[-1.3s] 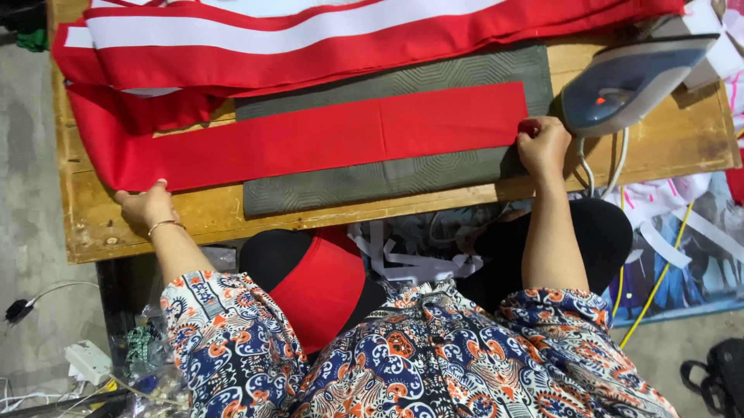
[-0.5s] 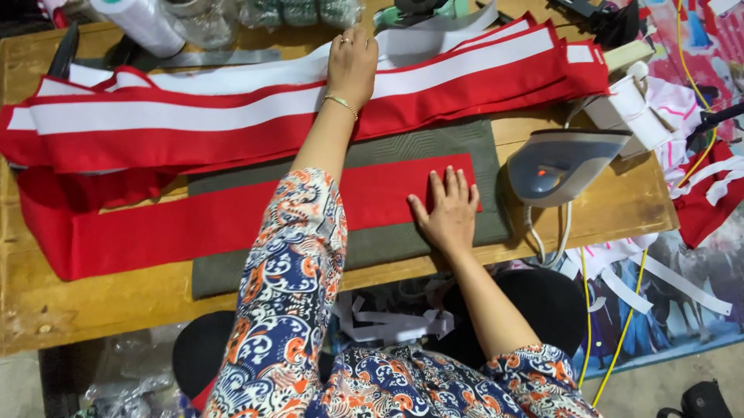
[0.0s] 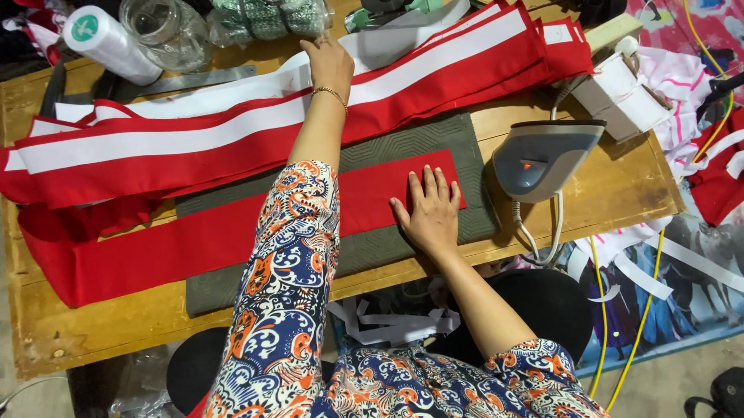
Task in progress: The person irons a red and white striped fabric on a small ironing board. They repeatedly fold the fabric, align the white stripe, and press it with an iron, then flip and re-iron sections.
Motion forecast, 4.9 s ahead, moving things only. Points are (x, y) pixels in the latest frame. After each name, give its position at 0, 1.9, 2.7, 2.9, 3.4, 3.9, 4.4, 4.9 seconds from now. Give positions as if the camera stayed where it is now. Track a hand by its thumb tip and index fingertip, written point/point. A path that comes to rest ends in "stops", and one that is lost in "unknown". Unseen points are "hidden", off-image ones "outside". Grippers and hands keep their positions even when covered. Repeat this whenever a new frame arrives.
long white strip: (372, 46) hidden (229, 241) (211, 224) (244, 241) (252, 228) (261, 231) (253, 233)
right hand: (392, 200)/(413, 173) (388, 209)/(414, 174) (388, 275)/(375, 261) (378, 254)/(384, 249) (398, 250)/(390, 226) (444, 192)/(451, 170) (453, 184)/(465, 178) (457, 181)/(469, 176)

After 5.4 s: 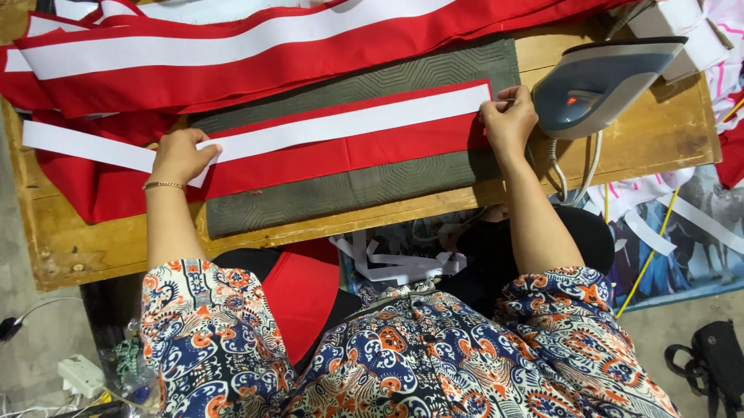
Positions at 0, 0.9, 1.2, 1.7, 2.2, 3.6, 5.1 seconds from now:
blue and white electric iron: (599, 88) (599, 88) (599, 88) (599, 88) (599, 88) (599, 88) (348, 119)
long white strip: (262, 140) (245, 143) (248, 140) (255, 139) (270, 139) (270, 121) (208, 135)
left hand: (218, 146)/(210, 143) (210, 146)/(194, 147) (208, 142)/(194, 146) (212, 141)/(194, 136) (411, 153)/(405, 121) (403, 137)/(399, 109) (305, 121)/(275, 104)
right hand: (492, 108)/(499, 99) (491, 106)/(501, 96) (493, 108)/(502, 98) (493, 108)/(500, 99) (491, 103)/(497, 94) (546, 124)/(586, 132) (346, 107)/(380, 79)

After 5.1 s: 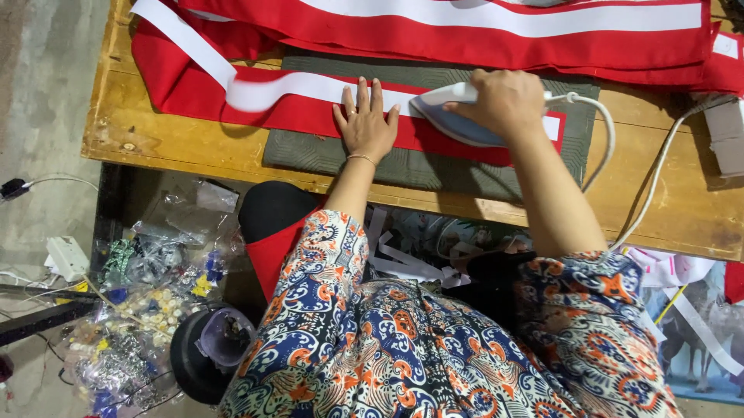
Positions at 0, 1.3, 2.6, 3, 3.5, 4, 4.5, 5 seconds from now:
blue and white electric iron: (471, 114) (405, 109) (369, 112) (443, 122) (558, 141) (408, 104) (380, 109) (578, 148)
long white strip: (305, 85) (263, 91) (291, 96) (302, 98) (306, 99) (274, 93) (277, 93) (302, 100)
left hand: (397, 106)/(375, 80) (324, 99)/(304, 86) (297, 103)/(280, 95) (299, 103)/(281, 95) (315, 98)/(293, 100) (302, 101)/(282, 91) (302, 109)/(291, 88) (314, 100)/(298, 92)
right hand: (446, 107)/(486, 93) (389, 104)/(423, 86) (359, 111)/(390, 87) (425, 116)/(463, 99) (540, 137)/(585, 121) (392, 100)/(426, 78) (366, 106)/(398, 86) (561, 140)/(610, 127)

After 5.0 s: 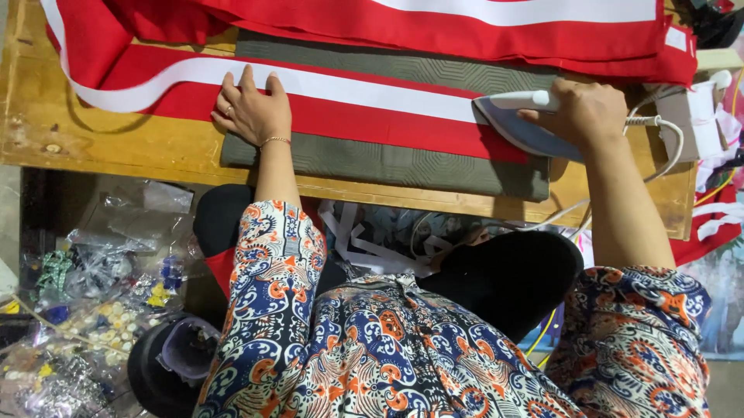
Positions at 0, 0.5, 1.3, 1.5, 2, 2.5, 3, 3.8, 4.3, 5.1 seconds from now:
blue and white electric iron: (537, 122) (357, 89) (507, 116) (548, 127) (376, 96) (454, 108) (471, 114) (516, 117) (393, 102) (493, 109)
long white strip: (256, 77) (230, 78) (240, 77) (242, 80) (238, 78) (267, 82) (263, 80) (255, 75) (261, 77) (268, 79)
left hand: (269, 76)/(251, 68) (252, 92)/(245, 73) (259, 86)/(240, 71) (257, 88)/(240, 73) (255, 92)/(248, 77) (262, 87)/(267, 77) (303, 81)/(266, 68) (296, 81)/(261, 66) (284, 84)/(264, 67) (283, 86)/(263, 68)
right hand: (520, 115)/(563, 101) (330, 85)/(363, 61) (485, 107)/(527, 93) (531, 119)/(573, 106) (346, 88)/(381, 66) (433, 102)/(472, 86) (448, 112)/(487, 96) (489, 104)/(532, 98) (362, 102)/(393, 83) (467, 103)/(506, 93)

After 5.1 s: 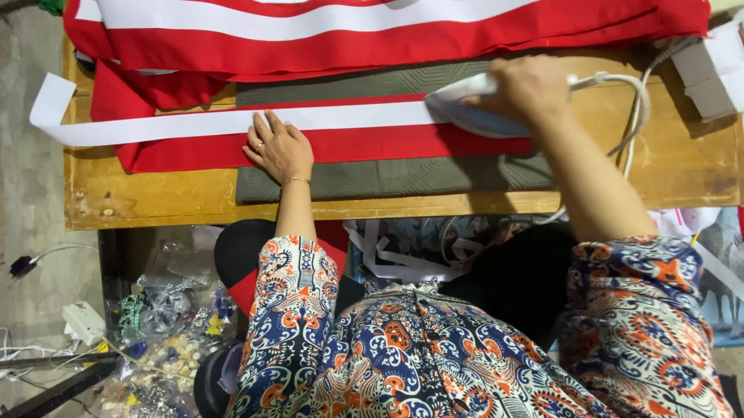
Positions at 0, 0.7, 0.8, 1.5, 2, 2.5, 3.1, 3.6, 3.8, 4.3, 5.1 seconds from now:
blue and white electric iron: (488, 104) (383, 114) (424, 104) (429, 115) (509, 104) (440, 113) (352, 105) (347, 105) (350, 123) (346, 109) (549, 116)
right hand: (460, 104)/(500, 86) (350, 111)/(381, 93) (394, 99)/(428, 83) (399, 116)/(432, 96) (476, 97)/(516, 85) (412, 115)/(448, 91) (318, 102)/(347, 83) (317, 107)/(345, 86) (323, 124)/(350, 98) (314, 113)/(344, 90) (527, 113)/(578, 94)

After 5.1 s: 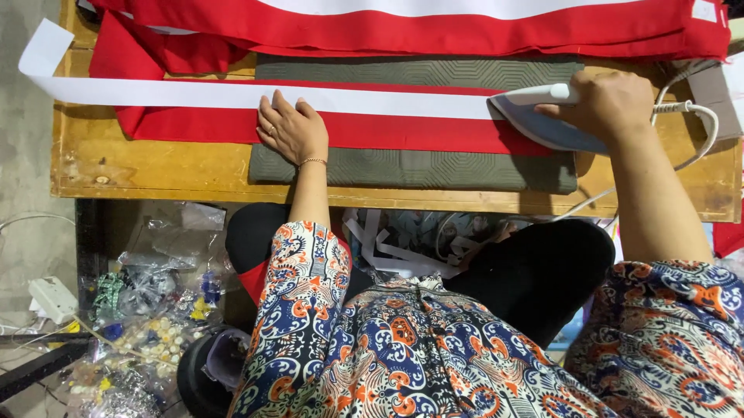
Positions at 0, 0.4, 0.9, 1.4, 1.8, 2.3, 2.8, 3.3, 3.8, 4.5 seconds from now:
blue and white electric iron: (556, 116) (439, 106) (443, 107) (523, 118) (464, 99) (404, 113) (550, 111) (432, 103) (411, 100) (463, 109)
right hand: (536, 111)/(585, 97) (412, 106)/(448, 87) (415, 103)/(453, 89) (507, 115)/(551, 98) (434, 91)/(473, 77) (376, 106)/(409, 86) (525, 103)/(573, 97) (406, 104)/(439, 81) (381, 95)/(415, 79) (435, 111)/(471, 91)

